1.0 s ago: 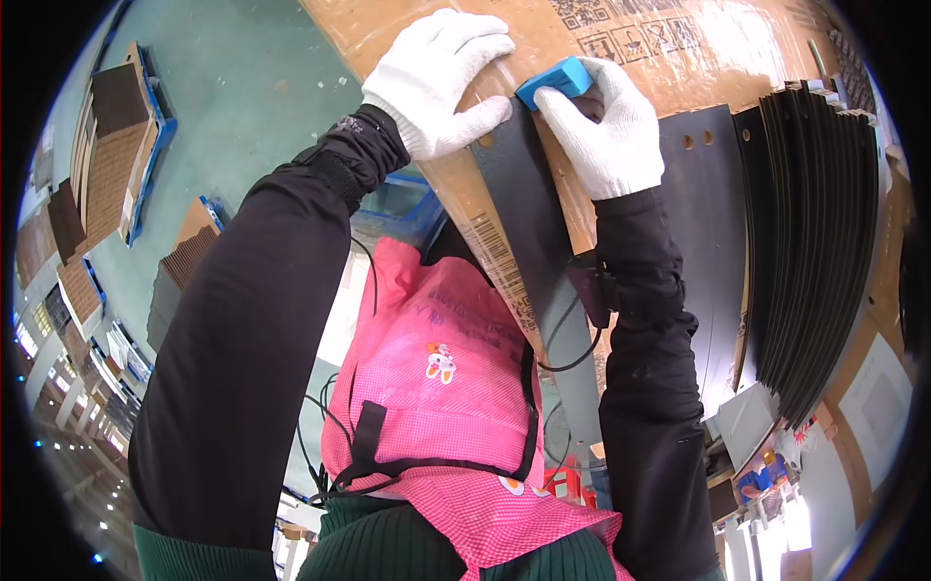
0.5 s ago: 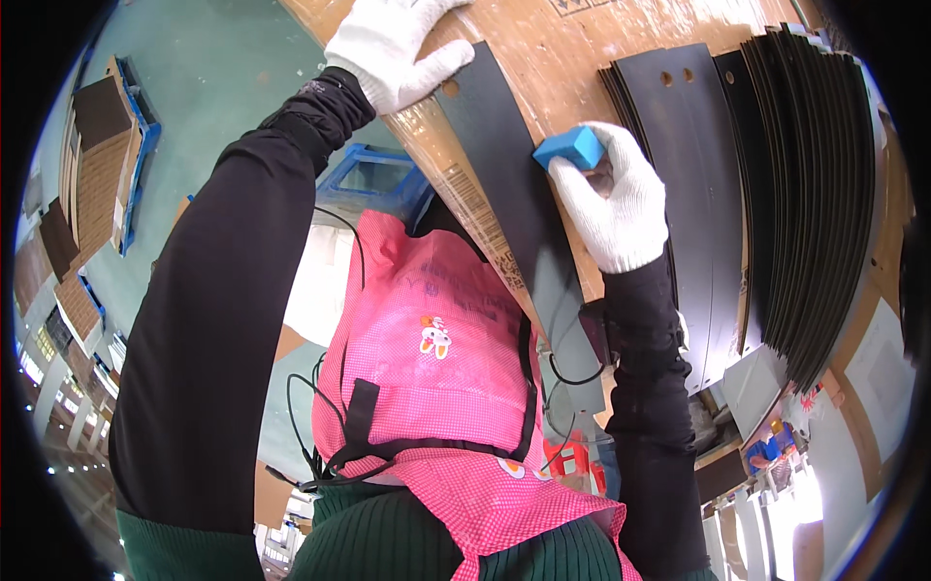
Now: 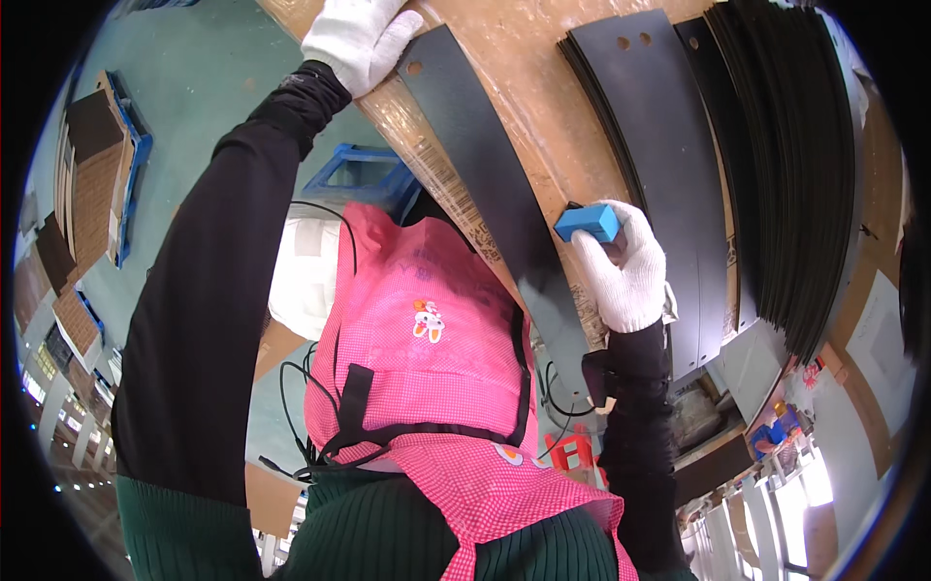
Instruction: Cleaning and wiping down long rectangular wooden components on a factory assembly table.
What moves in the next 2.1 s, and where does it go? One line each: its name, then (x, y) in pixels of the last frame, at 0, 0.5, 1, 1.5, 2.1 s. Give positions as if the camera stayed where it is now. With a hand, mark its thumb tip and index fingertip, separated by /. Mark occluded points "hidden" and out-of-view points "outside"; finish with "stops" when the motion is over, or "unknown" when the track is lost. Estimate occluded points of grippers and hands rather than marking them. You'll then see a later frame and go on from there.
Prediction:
blue sanding block: (586, 222) (513, 6) (506, 3) (565, 153) (583, 405)
left hand: (414, 23)/outside outside outside (400, 1)/outside outside
right hand: (575, 235)/(592, 208) (498, 15)/outside (491, 10)/outside (565, 165)/(564, 146) (582, 407)/(582, 398)

